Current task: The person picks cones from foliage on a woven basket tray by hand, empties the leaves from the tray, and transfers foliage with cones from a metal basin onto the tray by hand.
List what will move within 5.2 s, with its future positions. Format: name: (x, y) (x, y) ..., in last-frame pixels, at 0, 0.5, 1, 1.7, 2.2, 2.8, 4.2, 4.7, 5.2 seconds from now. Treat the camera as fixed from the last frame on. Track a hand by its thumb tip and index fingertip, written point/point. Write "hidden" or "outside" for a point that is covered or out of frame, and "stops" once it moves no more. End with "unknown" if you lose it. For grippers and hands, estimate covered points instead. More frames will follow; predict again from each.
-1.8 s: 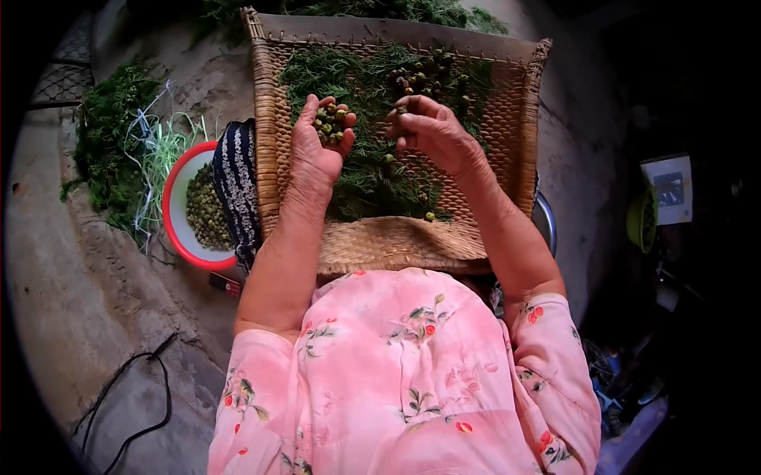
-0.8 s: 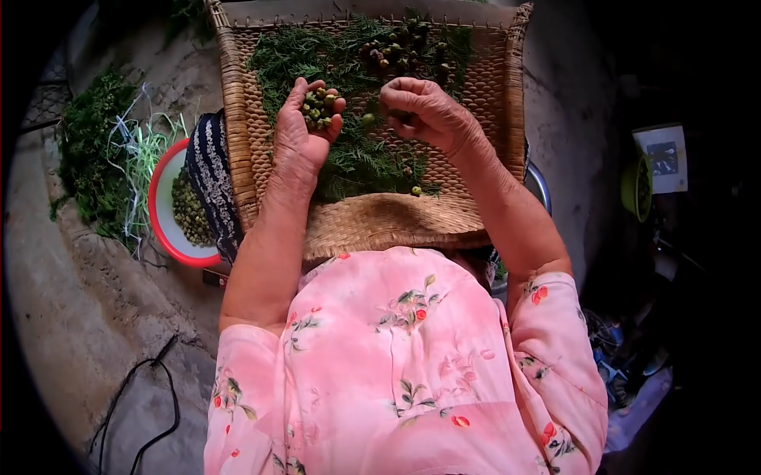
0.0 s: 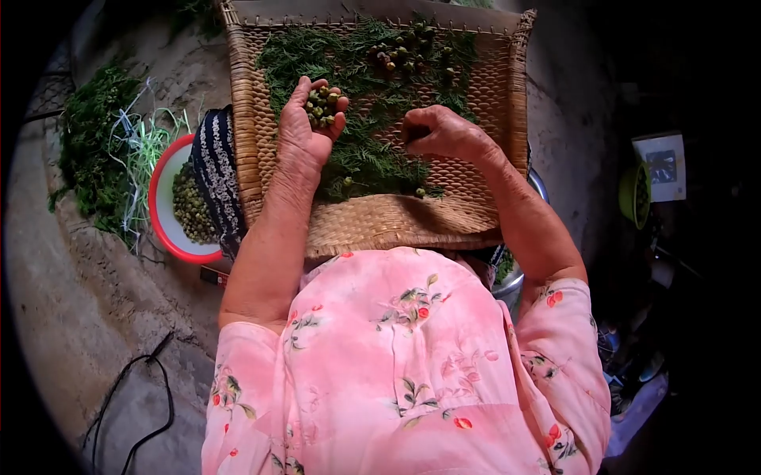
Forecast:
handful of green cones: (322, 106) (321, 105) (319, 105) hidden hidden hidden (483, 103) (500, 113) (486, 113)
left hand: (303, 79)/(322, 83) (301, 78)/(319, 82) (298, 79)/(318, 83) (334, 79)/(338, 82) (381, 103)/(375, 91) (398, 115)/(384, 88) (342, 114)/(343, 109) (431, 197)/(427, 189) (428, 196)/(431, 185)
right hand: (410, 147)/(408, 139) (373, 144)/(363, 137) (350, 177)/(347, 168) (357, 82)/(339, 93) (371, 84)/(359, 93) (368, 77)/(343, 87) (500, 71)/(483, 72) (519, 84)/(504, 79) (507, 85)/(489, 83)

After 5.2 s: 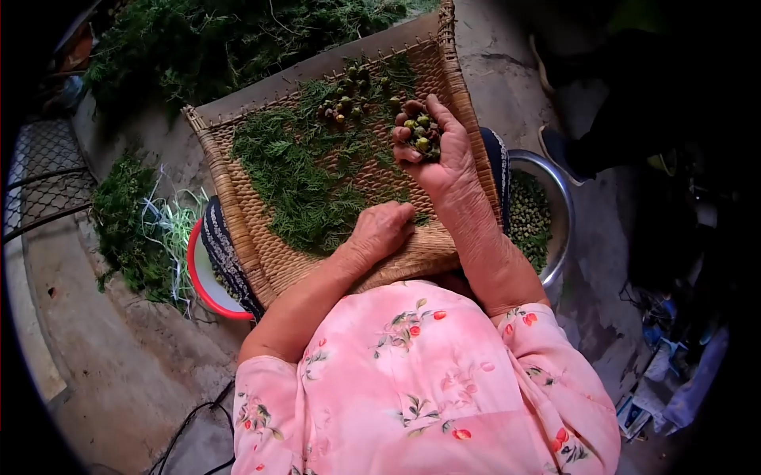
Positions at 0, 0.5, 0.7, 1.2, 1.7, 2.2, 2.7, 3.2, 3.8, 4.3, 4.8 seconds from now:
handful of green cones: (422, 135) (413, 144) (394, 153) (437, 131) (434, 141) (430, 141) (386, 171) (379, 174) (370, 178) stops
woven basket tray: (347, 166) (347, 166) (347, 166) (347, 166) (347, 166) (347, 166) (347, 166) (347, 166) (347, 166) (347, 166) (335, 154)
left hand: (409, 226)/(410, 215) (387, 189)/(393, 185) (365, 174)/(370, 157) (360, 155)/(362, 154) (382, 114)/(375, 109) (381, 114)/(378, 118) (366, 139)/(370, 132) (415, 185)/(378, 136) (325, 161)/(302, 127) (247, 183)/(212, 149) (243, 181)/(204, 152)
right hand: (435, 97)/(413, 104) (425, 106)/(407, 116) (409, 108)/(390, 121) (452, 96)/(436, 101) (451, 102)/(435, 108) (445, 106)/(430, 111) (393, 130)/(375, 142) (377, 143)/(355, 142) (380, 137)/(360, 154) (377, 139)/(357, 157) (372, 139)/(356, 156)

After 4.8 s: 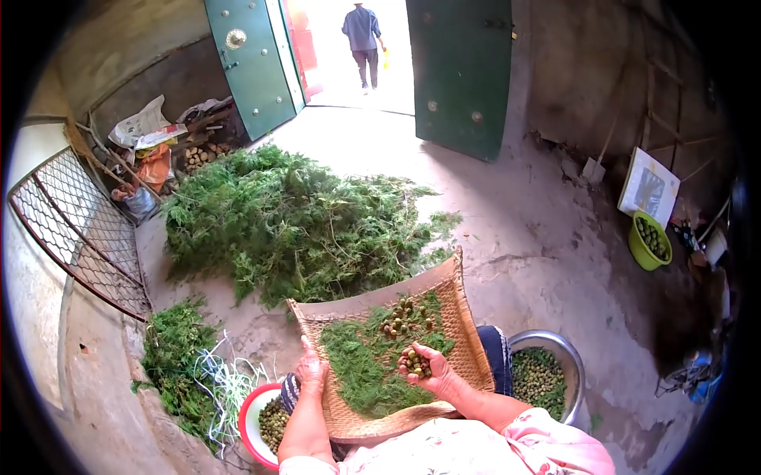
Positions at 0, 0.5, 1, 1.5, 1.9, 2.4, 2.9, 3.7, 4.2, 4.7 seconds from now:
handful of green cones: (415, 362) (416, 370) (416, 372) (414, 372) (415, 373) (412, 375) (409, 374) (408, 375) (408, 353) (397, 329)
left hand: (324, 363)/(298, 337) (322, 370)/(308, 353) (326, 373)/(298, 349) (323, 371)/(301, 348) (326, 372)/(304, 349) (346, 373)/(334, 350) (375, 359)/(355, 346) stops
right hand: (416, 342)/(408, 352) (415, 351)/(408, 360) (414, 352)/(407, 362) (414, 353)/(405, 363) (414, 354)/(405, 364) (410, 356)/(400, 367) (407, 355)/(398, 366) (406, 355)/(396, 365) (407, 329)/(399, 340) (396, 308)/(388, 317)

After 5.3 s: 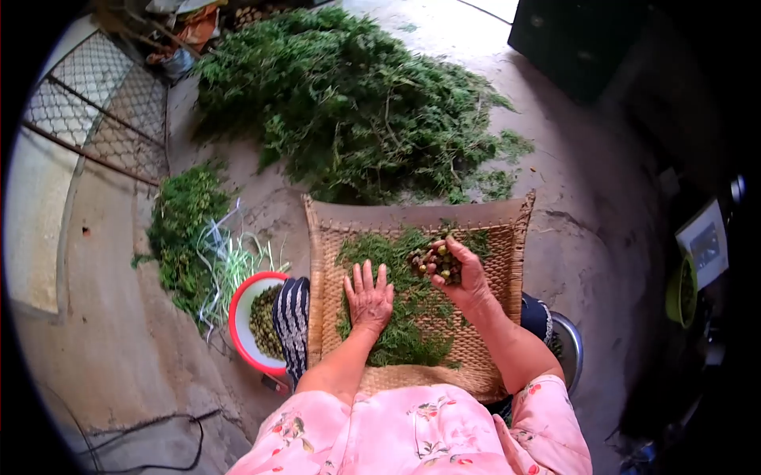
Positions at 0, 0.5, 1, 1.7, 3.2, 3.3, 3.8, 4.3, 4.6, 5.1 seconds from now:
handful of green cones: (444, 262) (442, 262) (443, 263) (443, 268) (427, 279) (426, 281) (429, 280) (423, 286) stops
right hand: (453, 236)/(438, 245) (450, 236)/(434, 248) (449, 238)/(434, 249) (446, 241)/(428, 251) (426, 256)/(414, 263) (422, 259)/(411, 267) (424, 258)/(414, 266) (414, 267)/(407, 276) stops

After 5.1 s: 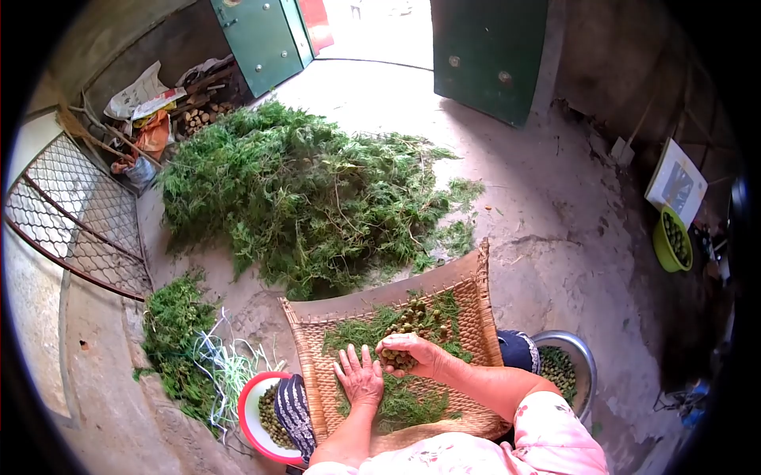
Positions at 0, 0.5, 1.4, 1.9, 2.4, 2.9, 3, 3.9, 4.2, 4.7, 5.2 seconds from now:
handful of green cones: (397, 357) (397, 357) (529, 315) (573, 386) hidden hidden hidden hidden hidden hidden hidden
right hand: (386, 341)/(380, 350) (386, 341)/(382, 349) (539, 297)/(526, 297) (592, 378)/(586, 375) (573, 305)/(573, 296) (400, 337)/(397, 311) (401, 352)/(398, 325) (420, 325)/(425, 317) (418, 312)/(412, 306) (418, 307)/(415, 303) (409, 320)/(409, 312)

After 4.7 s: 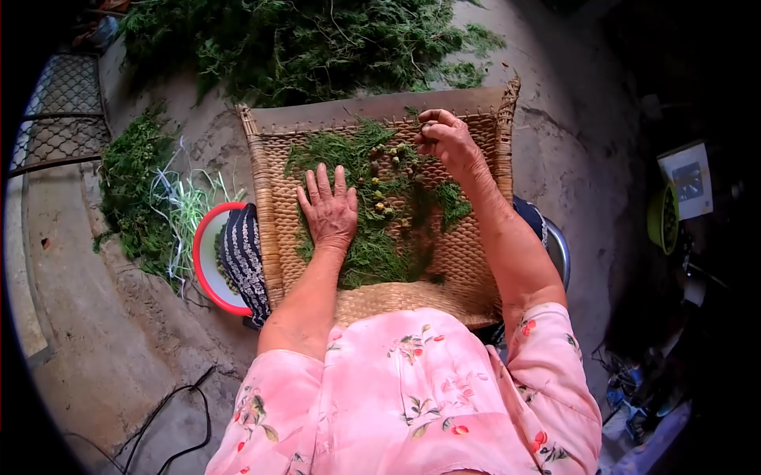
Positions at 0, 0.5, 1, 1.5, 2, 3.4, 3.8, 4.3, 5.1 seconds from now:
small bunch of green and brown cones: (426, 140) (422, 141) (419, 141) (415, 142) hidden hidden (393, 141) hidden hidden
right hand: (423, 128)/(419, 123) (404, 145)/(406, 135) (397, 149)/(399, 142) (413, 128)/(407, 125) (391, 162)/(396, 155) (384, 152)/(378, 147) (399, 121)/(385, 125) (370, 170)/(371, 160) (375, 182)/(370, 171)

